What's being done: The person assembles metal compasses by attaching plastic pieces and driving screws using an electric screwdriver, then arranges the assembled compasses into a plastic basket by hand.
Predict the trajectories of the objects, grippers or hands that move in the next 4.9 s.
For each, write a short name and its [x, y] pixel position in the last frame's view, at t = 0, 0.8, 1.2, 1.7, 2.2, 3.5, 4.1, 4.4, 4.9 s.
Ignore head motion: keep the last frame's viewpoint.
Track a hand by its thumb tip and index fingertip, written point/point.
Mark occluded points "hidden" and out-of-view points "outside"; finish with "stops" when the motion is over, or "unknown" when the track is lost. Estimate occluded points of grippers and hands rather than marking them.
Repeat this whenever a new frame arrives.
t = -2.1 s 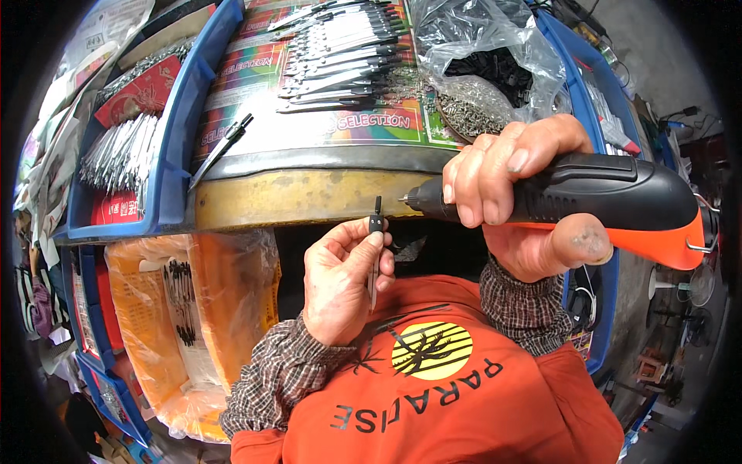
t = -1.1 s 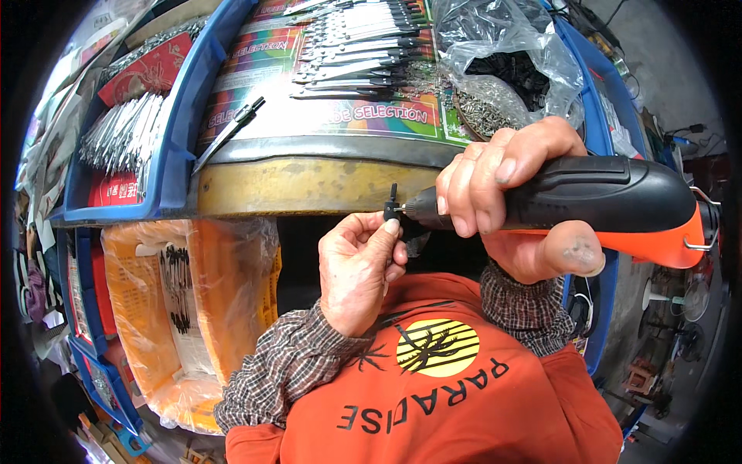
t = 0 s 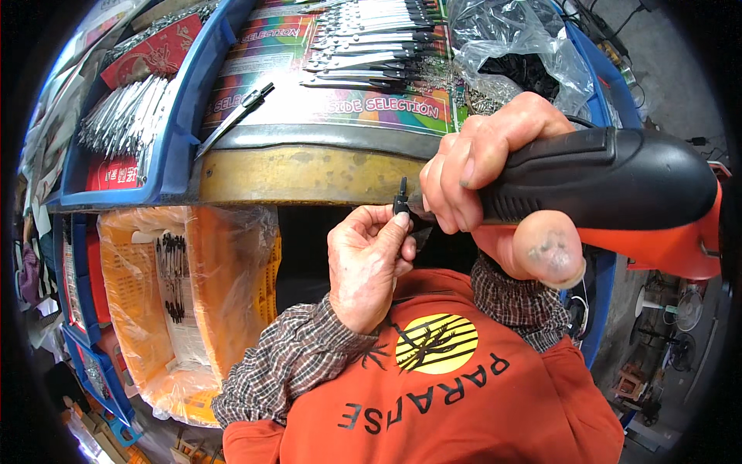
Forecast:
black and orange electric screwdriver: [574, 191] [562, 191] [546, 184] [556, 184] [583, 195] [616, 156] [613, 139] [612, 130] [572, 85]
metal compass with black top: [401, 216] [403, 215] [400, 216] [400, 216] [400, 216] [246, 120] stops
metal compass with black top: hidden hidden hidden hidden hidden hidden [381, 103] [388, 104] [371, 78]
metal compass with black top: hidden hidden hidden hidden hidden [371, 84] [385, 112] [349, 118] [349, 118]
left hand: [405, 214]/[405, 215] [407, 214]/[407, 215] [405, 208]/[406, 213] [409, 214]/[407, 217] [403, 219]/[401, 220] [342, 90]/[352, 81] [363, 107]/[367, 101] [378, 110]/[382, 96] [371, 87]/[378, 67]
right hand: [546, 261]/[462, 146] [558, 299]/[463, 157] [531, 283]/[438, 145] [511, 271]/[447, 135] [606, 272]/[488, 145] [576, 168]/[547, 124] unknown

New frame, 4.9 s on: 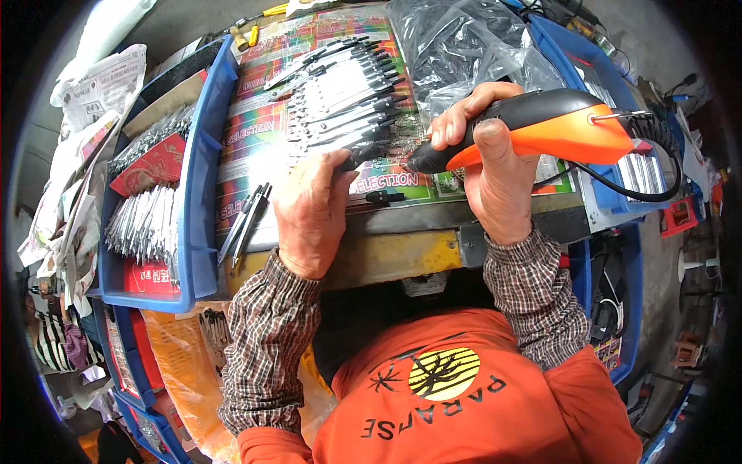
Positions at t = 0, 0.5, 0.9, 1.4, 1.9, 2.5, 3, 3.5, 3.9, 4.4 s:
black and orange electric screwdriver: [527, 130] [535, 141] [552, 155] [569, 172] [578, 181] [580, 182] [583, 187] [591, 198] [584, 234] [552, 278]
metal compass with black top: [344, 166] [373, 204] [401, 208] [405, 209] [408, 209] [410, 209] [408, 210] [408, 210] [385, 257] [382, 289]
left hand: [347, 173]/[347, 154] [373, 208]/[375, 190] [395, 219]/[401, 205] unknown
right hand: [486, 124]/[472, 104] [505, 127]/[500, 110] [569, 151]/[522, 122] [604, 192]/[541, 138] [597, 207]/[544, 145] [612, 212]/[550, 146] [613, 211]/[552, 151] [630, 226]/[565, 156] [648, 286]/[561, 191] [601, 342]/[507, 230]

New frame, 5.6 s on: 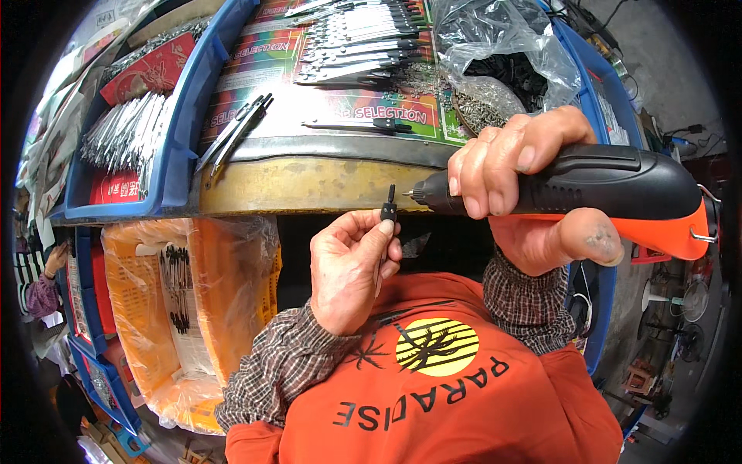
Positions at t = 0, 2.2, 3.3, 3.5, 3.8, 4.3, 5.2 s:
black and orange electric screwdriver: [566, 189] [530, 187] [521, 173] [521, 170] [535, 182] [583, 205] [601, 150]
metal compass with black top: [387, 225] [389, 220] [389, 219] [389, 220] [388, 221] [377, 225] [261, 108]
right hand: [619, 281]/[534, 155] [559, 301]/[458, 132] [521, 295]/[429, 150] [505, 277]/[427, 138] [473, 259]/[427, 136] [624, 309]/[524, 157] [581, 174]/[540, 116]

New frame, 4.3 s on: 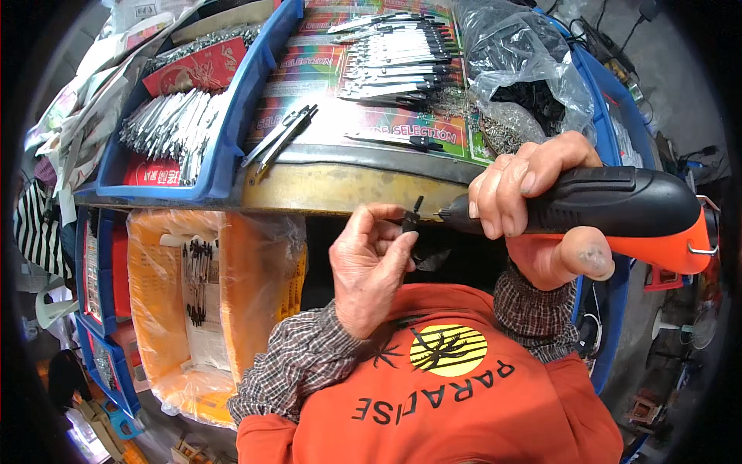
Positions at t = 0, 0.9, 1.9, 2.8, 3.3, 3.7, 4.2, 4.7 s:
black and orange electric screwdriver: [580, 209] [599, 168] [594, 152] [592, 156] [592, 156] [589, 155] [592, 148] [559, 104]
metal compass with black top: [409, 229] [309, 118] [293, 144] stops
metal compass with black top: [398, 140] [398, 140] [402, 127] [430, 189] [433, 191] [435, 190] stops
left hand: [409, 232]/[400, 211] [304, 137]/[311, 119] [404, 138]/[404, 119] [422, 198]/[431, 184] [423, 198]/[433, 183] [421, 197]/[439, 179] [421, 202]/[438, 184] [421, 203]/[438, 179]
right hand: [615, 291]/[535, 172] [581, 187]/[551, 140] [574, 149]/[553, 119] [637, 181]/[573, 123] [639, 186]/[570, 123] [642, 187]/[571, 124] [628, 164]/[570, 118] [519, 76]/[516, 73]

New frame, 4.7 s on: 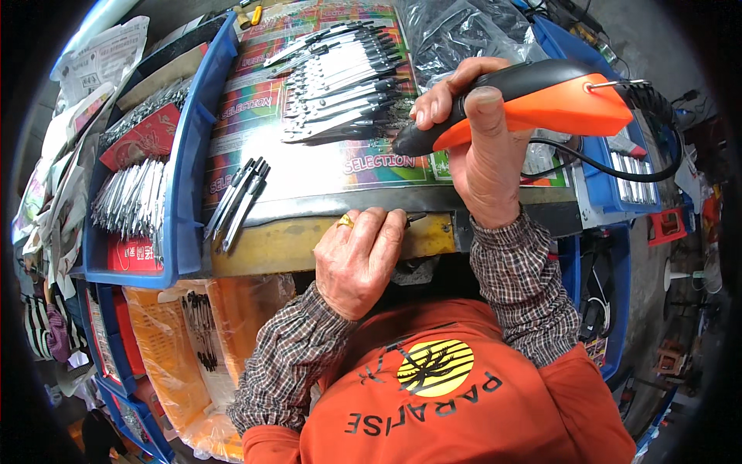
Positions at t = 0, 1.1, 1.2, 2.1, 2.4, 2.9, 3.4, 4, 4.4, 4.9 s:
black and orange electric screwdriver: [516, 110] [556, 183] [555, 184] [560, 182] [562, 182] hidden hidden hidden hidden [561, 184]
right hand: [459, 89]/[459, 80] [627, 216]/[534, 142] [625, 215]/[533, 141] unknown

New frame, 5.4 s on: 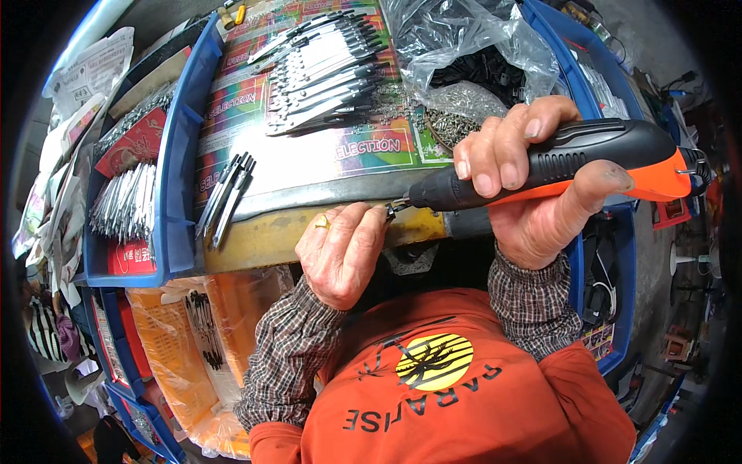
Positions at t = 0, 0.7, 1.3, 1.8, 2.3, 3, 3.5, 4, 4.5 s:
black and orange electric screwdriver: [556, 165] [549, 165] [552, 162] [553, 163] [554, 164] [556, 165] [555, 167] [560, 166] [570, 194]
metal compass with black top: [385, 215] [383, 215] [386, 213] [387, 213] [388, 211] [388, 213] [387, 214] [386, 211] [358, 236]
left hand: [374, 224]/[375, 207] [373, 224]/[376, 213] [376, 217]/[382, 204] [372, 223]/[386, 209] [371, 231]/[385, 205] [372, 229]/[387, 208] [372, 228]/[380, 205] [372, 215]/[382, 199] [363, 244]/[359, 227]

